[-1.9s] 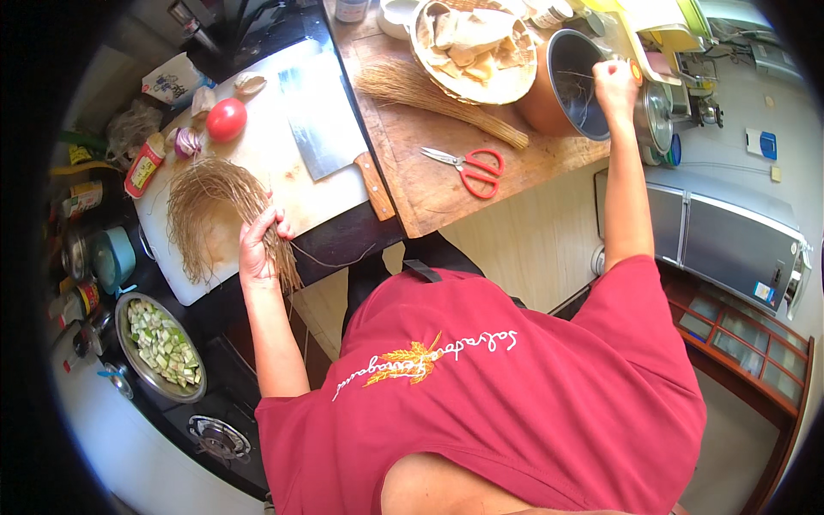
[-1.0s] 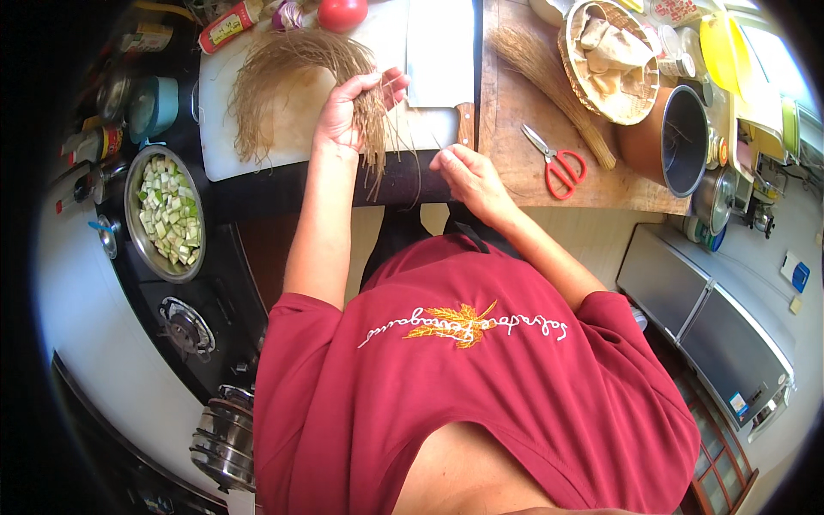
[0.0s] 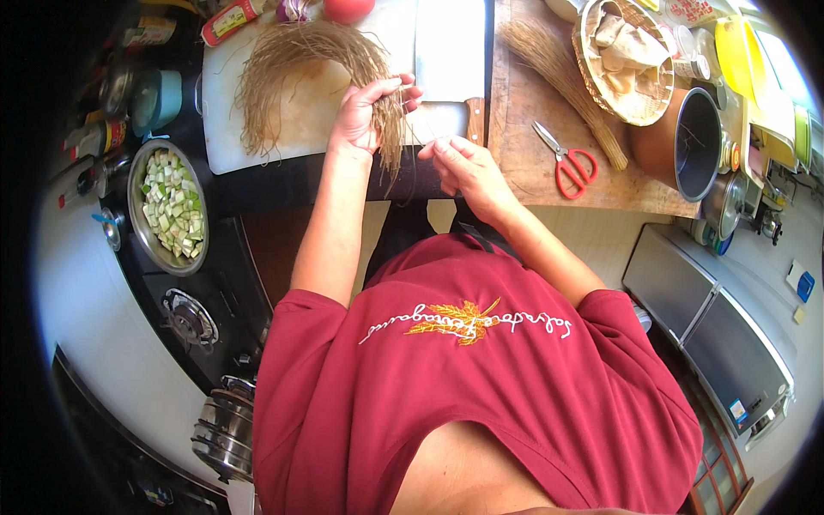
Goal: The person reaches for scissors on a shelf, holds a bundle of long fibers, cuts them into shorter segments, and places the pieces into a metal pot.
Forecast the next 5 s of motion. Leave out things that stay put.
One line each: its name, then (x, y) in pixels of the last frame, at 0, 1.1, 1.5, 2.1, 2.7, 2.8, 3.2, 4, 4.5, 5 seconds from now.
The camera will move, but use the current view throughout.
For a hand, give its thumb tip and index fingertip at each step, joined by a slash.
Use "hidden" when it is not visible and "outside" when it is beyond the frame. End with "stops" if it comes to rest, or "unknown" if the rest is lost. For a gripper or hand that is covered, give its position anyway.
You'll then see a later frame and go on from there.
curved bundle of long brown fibers: (324, 40) (328, 55) (330, 55) (330, 59) (322, 54) (321, 56) (323, 54) (326, 51) (329, 48) (341, 37)
left hand: (391, 80)/(407, 75) (388, 114)/(396, 110) (388, 115)/(402, 106) (412, 119)/(416, 122) (415, 122)/(416, 121) (414, 120)/(415, 116) (408, 116)/(415, 103) (401, 110)/(421, 104) (409, 94)/(418, 99) (412, 72)/(422, 68)
right hand: (441, 142)/(426, 159) (502, 158)/(482, 161) (415, 152)/(404, 169) (408, 104)/(417, 93) (400, 95)/(410, 95) (425, 103)/(430, 109) (465, 137)/(474, 142) (416, 168)/(422, 177) (464, 135)/(444, 131) (456, 136)/(424, 139)

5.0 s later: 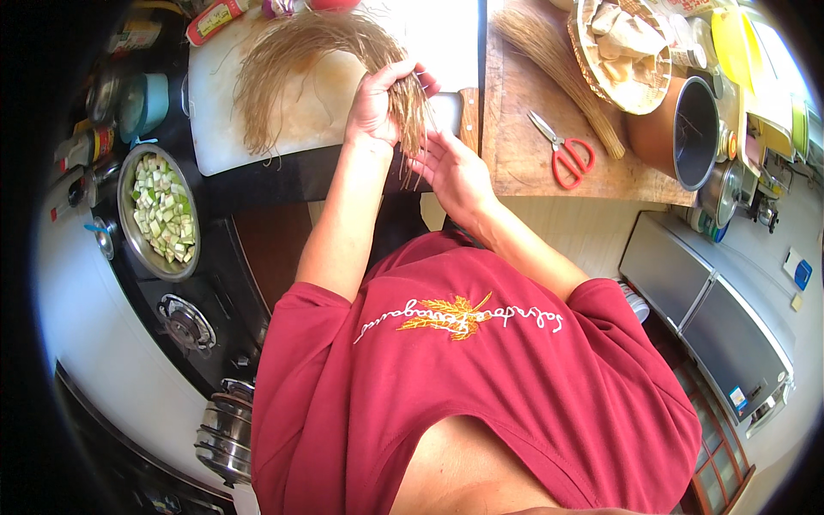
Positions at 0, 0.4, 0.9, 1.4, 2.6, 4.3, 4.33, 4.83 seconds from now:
curved bundle of long brown fibers: (328, 30) (328, 25) (330, 23) (333, 26) (319, 24) (351, 40) (353, 39) (345, 43)
left hand: (403, 62)/(414, 59) (402, 48)/(410, 44) (403, 52)/(415, 50) (411, 58)/(421, 55) (416, 44)/(419, 48) (459, 104)/(462, 98) (459, 105)/(462, 99) (443, 119)/(453, 113)
right hand: (450, 127)/(417, 131) (443, 175)/(427, 180) (468, 156)/(456, 164) (461, 133)/(449, 145) (651, 230)/(648, 226) (437, 63)/(441, 89) (432, 64)/(434, 94) (387, 77)/(397, 83)

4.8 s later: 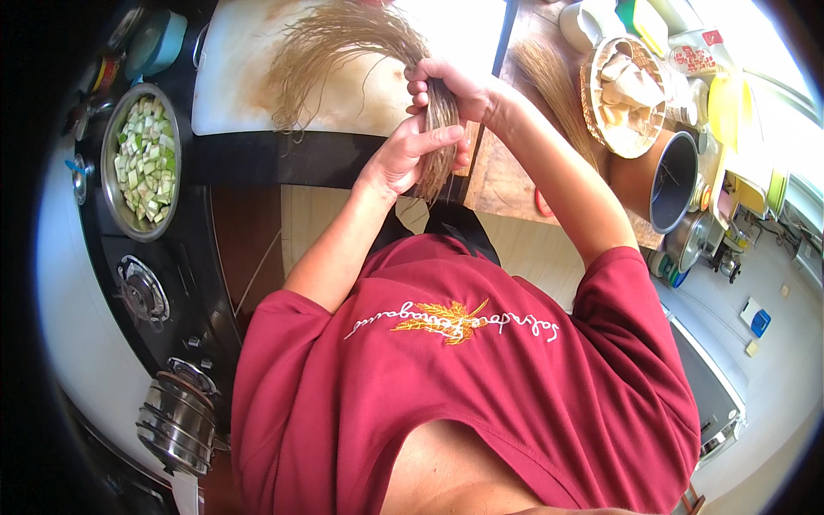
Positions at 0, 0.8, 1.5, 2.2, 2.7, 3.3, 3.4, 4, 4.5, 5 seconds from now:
curved bundle of long brown fibers: (380, 32) (266, 27) (259, 24) (288, 13) (295, 24) (268, 41) (272, 39) (287, 42) (303, 42) (290, 46)
left hand: (453, 127)/(461, 123) (288, 70)/outside (260, 49)/outside outside/(343, 11) outside/(330, 15) (293, 12)/(300, 25) (297, 11)/(304, 24) (302, 18)/(312, 21) (323, 18)/(332, 25) (309, 19)/(318, 28)
right hand: (408, 75)/(416, 84) (332, 79)/(324, 44) (309, 84)/(326, 95) (357, 74)/(362, 82) (380, 56)/(356, 78) (430, 129)/(408, 145) (424, 131)/(400, 147) (437, 140)/(424, 137) (419, 115)/(419, 124) (424, 108)/(426, 120)

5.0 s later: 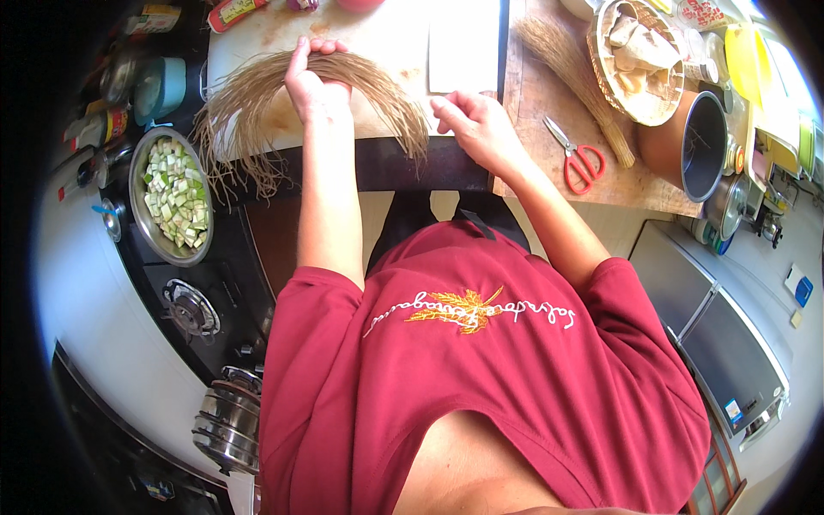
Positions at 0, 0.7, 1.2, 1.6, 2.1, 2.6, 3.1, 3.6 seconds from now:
curved bundle of long brown fibers: (290, 68) (288, 65) (291, 63) (297, 63) (296, 62) (299, 61) (302, 58) (311, 57)
left hand: (302, 39)/(312, 46) (284, 47)/(292, 48) (287, 47)/(294, 46) (296, 45)/(303, 44) (288, 45)/(299, 41) (289, 45)/(301, 42) (288, 43)/(300, 39) (298, 39)/(318, 32)
right hand: (434, 105)/(439, 116) (432, 149)/(425, 160) (439, 137)/(426, 145) (440, 139)/(442, 155) (447, 134)/(455, 154) (450, 145)/(444, 146) (447, 139)/(443, 147) (449, 119)/(443, 126)

